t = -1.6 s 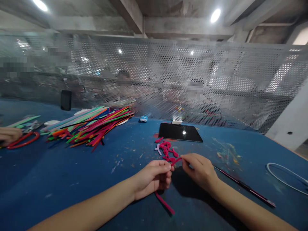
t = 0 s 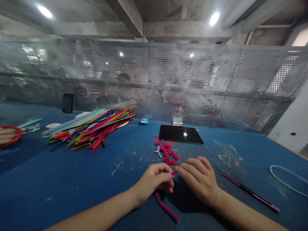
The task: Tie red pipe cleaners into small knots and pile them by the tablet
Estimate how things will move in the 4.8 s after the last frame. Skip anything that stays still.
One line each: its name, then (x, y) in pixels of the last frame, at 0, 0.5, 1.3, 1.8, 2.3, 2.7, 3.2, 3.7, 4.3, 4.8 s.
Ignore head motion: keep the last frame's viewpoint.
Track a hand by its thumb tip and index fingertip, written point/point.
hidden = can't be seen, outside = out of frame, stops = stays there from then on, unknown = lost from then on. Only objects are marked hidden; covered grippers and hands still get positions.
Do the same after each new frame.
long red pipe cleaner: (158, 196) (161, 203) (162, 206) (162, 206) (161, 205) (159, 200) (160, 200) (168, 214) (173, 219) (188, 200)
left hand: (175, 175)/(172, 177) (174, 177)/(171, 176) (176, 179)/(174, 178) (175, 176)/(172, 179) (174, 172)/(171, 177) (171, 168)/(167, 173) (174, 171)/(174, 179) (168, 167)/(167, 170) (168, 169)/(168, 170) (171, 168)/(169, 185)
right hand: (185, 174)/(176, 170) (185, 178)/(175, 175) (186, 184)/(177, 178) (185, 176)/(177, 172) (188, 168)/(181, 166) (192, 154)/(187, 152) (185, 168)/(178, 166) (177, 177)/(175, 181) (175, 181)/(170, 177) (173, 189)/(167, 191)

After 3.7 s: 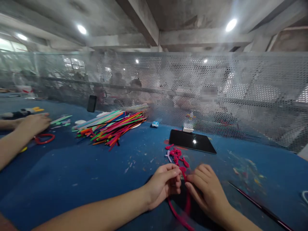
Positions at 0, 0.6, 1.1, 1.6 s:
long red pipe cleaner: (179, 217) (184, 223) (200, 206) (190, 196)
left hand: (180, 171)/(178, 173) (180, 172)/(179, 174) (183, 172)/(180, 188) (178, 165)/(180, 173)
right hand: (188, 181)/(186, 185) (187, 185)/(182, 180) (185, 193)/(179, 193) (186, 185)/(181, 181)

